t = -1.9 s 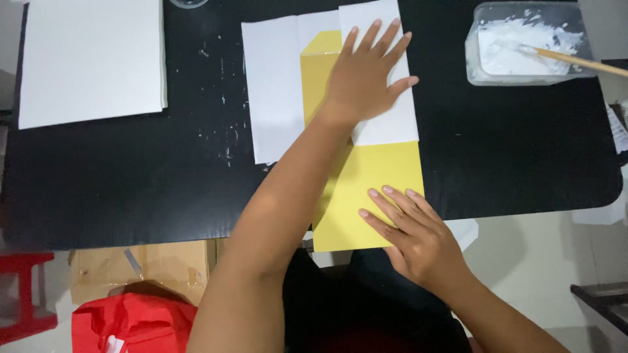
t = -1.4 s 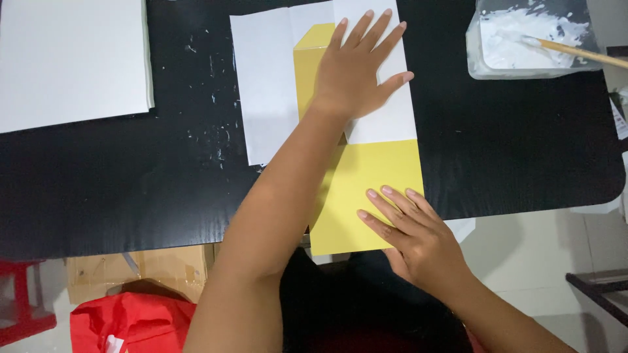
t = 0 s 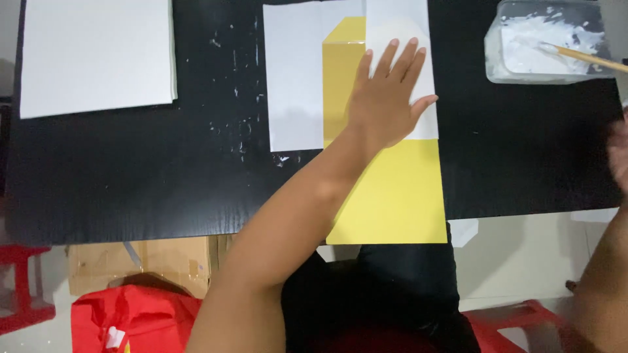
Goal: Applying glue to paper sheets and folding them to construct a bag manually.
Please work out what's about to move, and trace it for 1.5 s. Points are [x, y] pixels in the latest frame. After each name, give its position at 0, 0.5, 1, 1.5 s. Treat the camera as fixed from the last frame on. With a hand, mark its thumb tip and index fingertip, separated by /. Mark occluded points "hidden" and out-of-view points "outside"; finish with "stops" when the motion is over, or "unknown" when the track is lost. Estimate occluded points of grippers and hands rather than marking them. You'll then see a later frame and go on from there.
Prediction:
wooden glue brush: [589, 58] [502, 27] [434, 2] [338, 32]
left hand: [436, 98]/[424, 49] [434, 96]/[401, 46] [428, 95]/[383, 44] [429, 92]/[384, 42]

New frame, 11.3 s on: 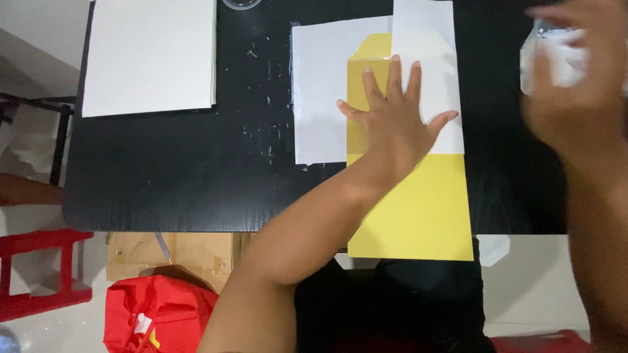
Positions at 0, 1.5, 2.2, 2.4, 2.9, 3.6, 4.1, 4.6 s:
white paper sheet for the bag: [378, 88] [378, 89] [376, 87] [375, 88] [375, 85] [394, 89] [397, 87] [400, 84]
left hand: [454, 113]/[415, 63] [353, 31]/[346, 18] [337, 28]/[330, 29] [330, 37]/[321, 39] [311, 71]/[297, 50] [334, 68]/[314, 74] [362, 161]/[336, 122] [358, 154]/[345, 109]
right hand: [548, 42]/[536, 16] [396, 61]/[398, 25] [397, 59]/[400, 23] [397, 60]/[401, 22] [396, 62]/[400, 19] [395, 60]/[400, 12] [397, 54]/[400, 15] [401, 50]/[399, 18]

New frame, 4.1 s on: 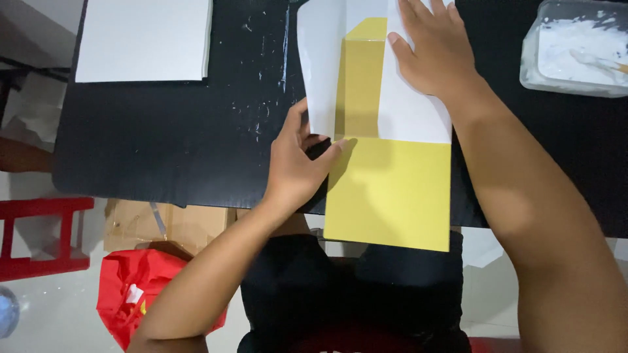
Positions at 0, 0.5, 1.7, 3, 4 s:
white paper sheet for the bag: [381, 65] [386, 64] [393, 70] stops
left hand: [344, 142]/[321, 101] [343, 136]/[333, 88] [330, 123]/[324, 79] [395, 145]/[387, 87] [385, 43]/outside
right hand: [393, 36]/outside [398, 33]/outside [402, 32]/outside [405, 31]/outside [413, 30]/outside

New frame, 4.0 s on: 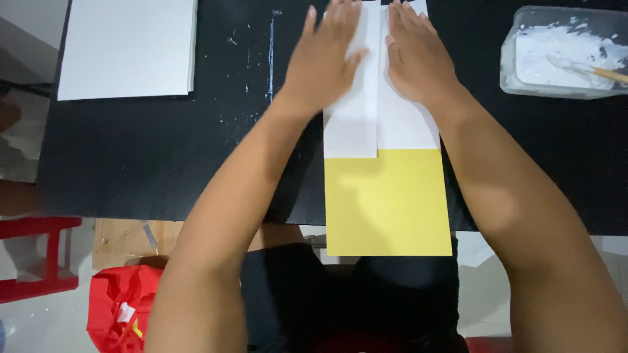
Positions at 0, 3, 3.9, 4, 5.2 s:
left hand: [366, 51]/[360, 2] [364, 34]/outside [374, 150]/[371, 145] [374, 147]/[367, 150] [383, 129]/[373, 75]
right hand: [393, 37]/[392, 5] [370, 58]/[369, 19] [371, 50]/[377, 11] [374, 49]/[379, 11] [381, 38]/[381, 11]

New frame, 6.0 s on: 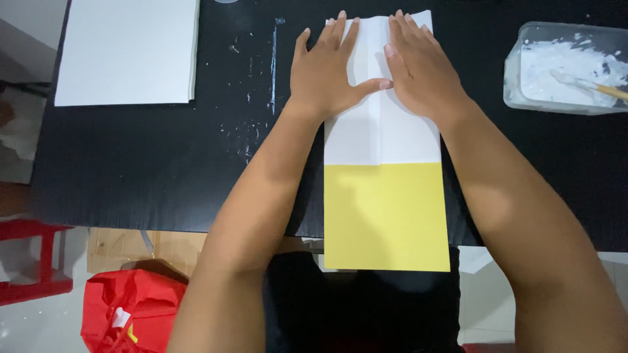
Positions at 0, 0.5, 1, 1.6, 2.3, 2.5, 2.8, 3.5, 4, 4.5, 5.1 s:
yellow cardboard template: [383, 169] [383, 169] [383, 169] [383, 169] [383, 169] [383, 169] [383, 169] [397, 174] [397, 176] [372, 162] [385, 160]
left hand: [388, 81]/[360, 20] [382, 77]/[377, 31] [418, 212]/[400, 148] [370, 52]/[366, 18] [404, 172]/[393, 118] [389, 109]/[377, 64] [385, 55]/[374, 16] [413, 166]/[400, 110] [396, 80]/[374, 31] [398, 119]/[368, 70] [364, 66]/[342, 59]
right hand: [388, 49]/[390, 18] [395, 39]/[393, 15] [398, 39]/[390, 16] [376, 66]/[397, 16] [406, 49]/[401, 10] [404, 50]/[400, 16] [404, 51]/[400, 20] [401, 44]/[386, 27] [403, 41]/[392, 26] [403, 42]/[402, 23] [408, 40]/[411, 11]

